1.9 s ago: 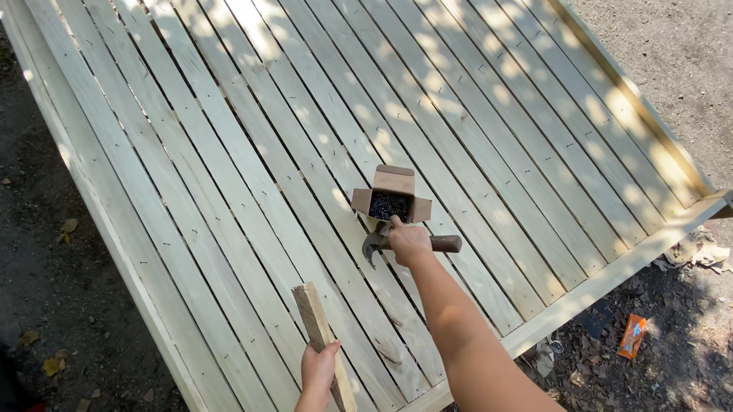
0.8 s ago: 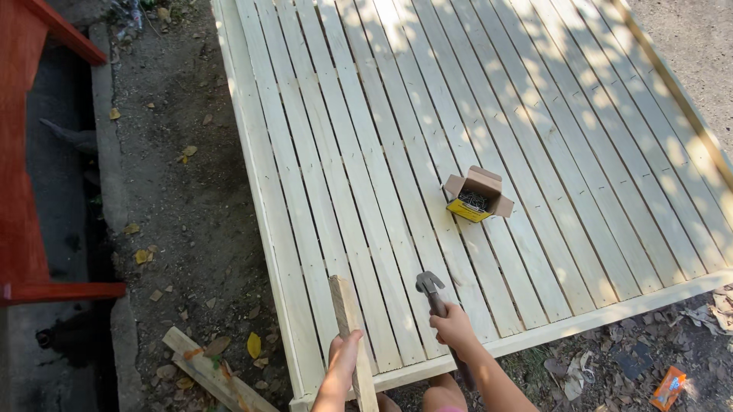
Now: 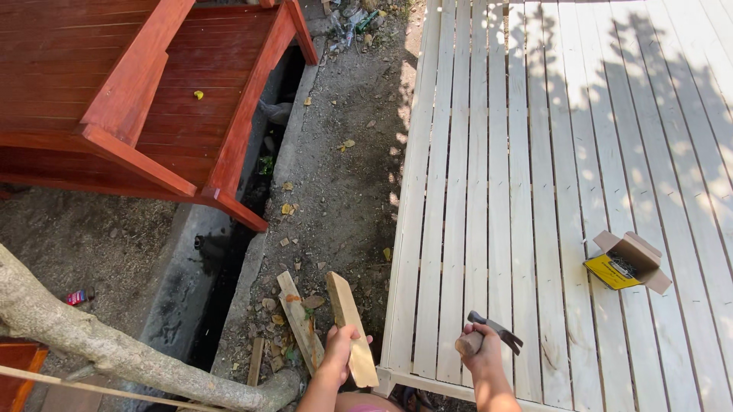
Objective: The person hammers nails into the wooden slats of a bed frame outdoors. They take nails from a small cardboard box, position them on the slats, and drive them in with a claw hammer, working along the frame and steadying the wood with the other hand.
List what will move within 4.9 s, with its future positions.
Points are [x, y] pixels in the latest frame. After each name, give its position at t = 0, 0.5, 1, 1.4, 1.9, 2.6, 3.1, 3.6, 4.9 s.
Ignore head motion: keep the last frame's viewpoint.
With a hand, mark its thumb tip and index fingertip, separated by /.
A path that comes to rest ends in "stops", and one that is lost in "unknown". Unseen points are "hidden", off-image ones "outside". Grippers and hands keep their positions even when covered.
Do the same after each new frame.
small cardboard box of nails: [624, 263] [624, 263] [624, 263] [624, 263] [624, 263] [624, 263] [624, 263] [640, 297] [399, 31]
claw hammer with wooden handle: [483, 336] [477, 311] [448, 264] [431, 269] [451, 294] [483, 317] [487, 311] [487, 311] [460, 114]
short wooden block: [350, 328] [342, 289] [360, 218] [396, 201] [426, 204] [482, 257] hidden hidden hidden
left hand: [354, 335]/[354, 328] [342, 303]/[344, 296] [364, 233]/[367, 235] [397, 221]/[400, 218] [418, 226]/[433, 216] [458, 268]/[465, 264] [543, 303]/[573, 297] [562, 321]/[559, 316] [406, 97]/[403, 97]
right hand: [475, 319]/[475, 320] [480, 294]/[477, 296] [441, 253]/[443, 257] [427, 260]/[427, 262] [445, 287]/[445, 289] [478, 326]/[479, 329] [486, 316]/[487, 315] [472, 310]/[472, 310] [467, 123]/[469, 120]

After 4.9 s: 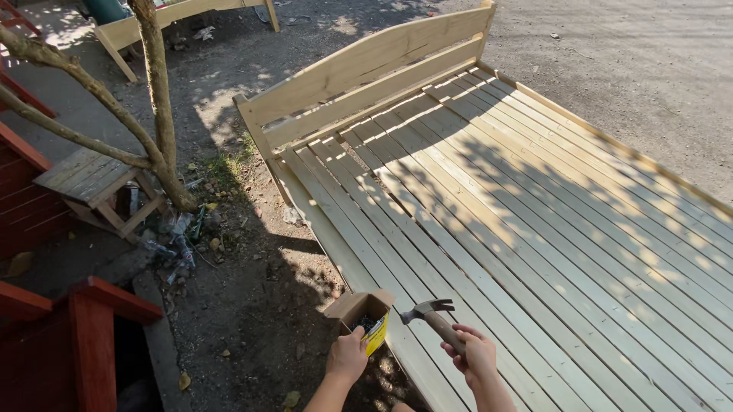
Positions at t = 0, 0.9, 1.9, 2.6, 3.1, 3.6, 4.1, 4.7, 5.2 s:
small cardboard box of nails: [363, 319] [291, 205] [322, 167] [421, 182] [428, 189] [428, 189] [428, 189] [428, 189] [431, 205]
claw hammer with wooden handle: [442, 325] [374, 230] [375, 199] [390, 223] [391, 219] [393, 216] [373, 215] [373, 207] [373, 207]
left hand: [366, 340]/[360, 340] [303, 242]/[298, 243] [324, 201]/[319, 202] [418, 211]/[416, 210] [402, 225]/[413, 216] [319, 245]/[322, 247] [333, 233]/[338, 235] [413, 203]/[400, 207] [416, 216]/[416, 221]
right hand: [462, 335]/[455, 326] [385, 232]/[380, 231] [380, 213]/[377, 216] [384, 247]/[378, 251] [388, 243]/[381, 247] [395, 233]/[390, 236] [357, 241]/[365, 242] [396, 273]/[399, 273] [419, 290]/[419, 287]

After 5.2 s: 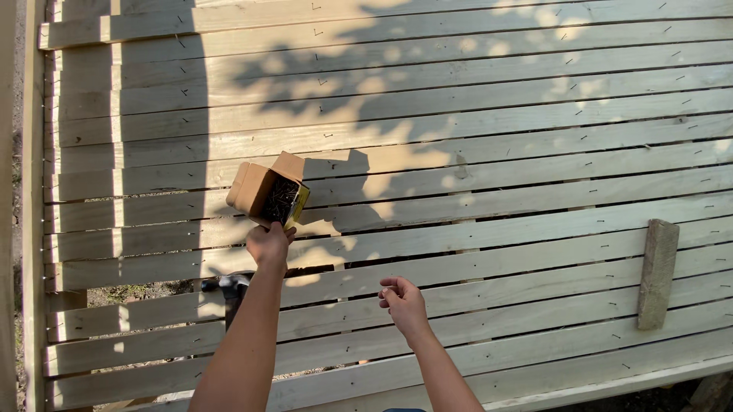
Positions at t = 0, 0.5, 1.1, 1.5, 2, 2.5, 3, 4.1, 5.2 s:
small cardboard box of nails: [275, 196] [398, 179] [394, 184] stops
claw hammer with wooden handle: [234, 295] [234, 295] [234, 295] [235, 275] [141, 256] [160, 260] [160, 260] [160, 260] [236, 296]
left hand: [275, 222]/[281, 223] [392, 195]/[389, 202] [239, 321]/[214, 314] [185, 394]/[152, 410] [150, 380]/[128, 384] [151, 390]/[129, 389] [157, 382]/[142, 381] [159, 390]/[141, 388] [189, 393]/[189, 391]
right hand: [387, 290]/[381, 284] [395, 280]/[390, 278] [273, 306]/[282, 299] [252, 287]/[271, 267] [185, 278]/[163, 257] [116, 404]/[79, 346] [118, 400]/[79, 347] [146, 356]/[131, 307] [263, 338]/[273, 321]

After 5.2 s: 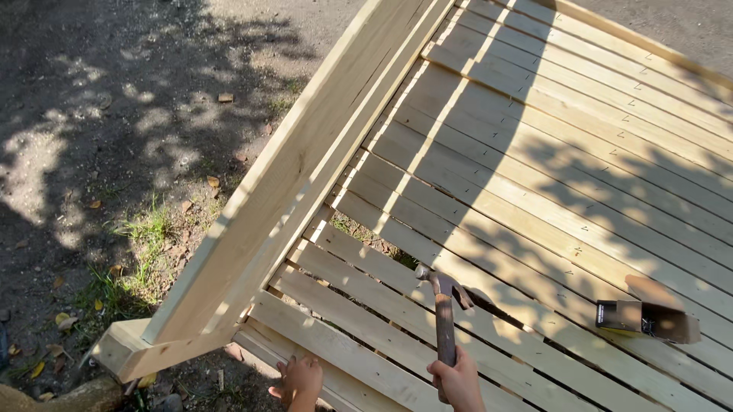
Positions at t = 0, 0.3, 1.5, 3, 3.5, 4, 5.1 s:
claw hammer with wooden handle: [444, 318] [444, 335] outside outside outside outside outside
left hand: [318, 359]/[311, 356] [373, 334]/[370, 332] outside outside outside outside outside
right hand: [430, 365]/[440, 356] [415, 356]/[414, 362] outside outside outside outside outside

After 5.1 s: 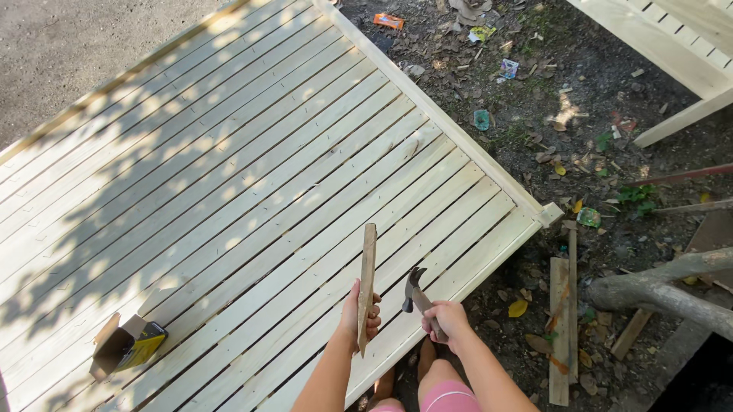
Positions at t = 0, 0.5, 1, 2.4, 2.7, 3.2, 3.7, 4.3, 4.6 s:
claw hammer with wooden handle: [423, 303] [573, 301] [680, 266] [514, 57] [500, 41] outside outside outside outside
short wooden block: [366, 288] [461, 256] [569, 234] [467, 119] [457, 97] [411, 32] outside outside outside
left hand: [356, 279]/[376, 302] [455, 246]/[480, 274] [586, 238]/[577, 242] [477, 103]/[470, 121] [465, 79]/[458, 101] [422, 15]/[413, 39] outside outside outside
right hand: [423, 314]/[421, 312] [561, 338]/[562, 303] [648, 282]/[654, 279] [515, 77]/[514, 76] [503, 60]/[501, 59] [449, 11]/[448, 12] outside outside outside

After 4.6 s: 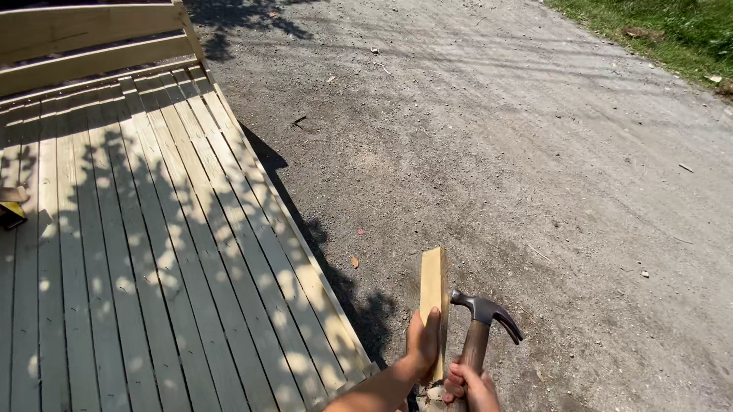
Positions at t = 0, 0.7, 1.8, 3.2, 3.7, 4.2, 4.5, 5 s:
claw hammer with wooden handle: [475, 344] [456, 176] [274, 72] [152, 84] [126, 110] stops
short wooden block: [433, 314] [413, 172] [238, 107] [149, 118] [122, 124] stops
left hand: [436, 309]/[437, 316] [416, 189]/[401, 194] [252, 116]/[245, 130] [164, 118]/[169, 134] [168, 136]/[161, 141] [208, 137]/[201, 145] [203, 134]/[195, 142] [196, 133]/[195, 136]
right hand: [458, 361]/[455, 359] [446, 201]/[447, 201] [282, 100]/[283, 102] [175, 100]/[175, 100] [157, 120]/[137, 121] [202, 127]/[189, 131] [200, 126]/[189, 129] [196, 125]/[188, 127]

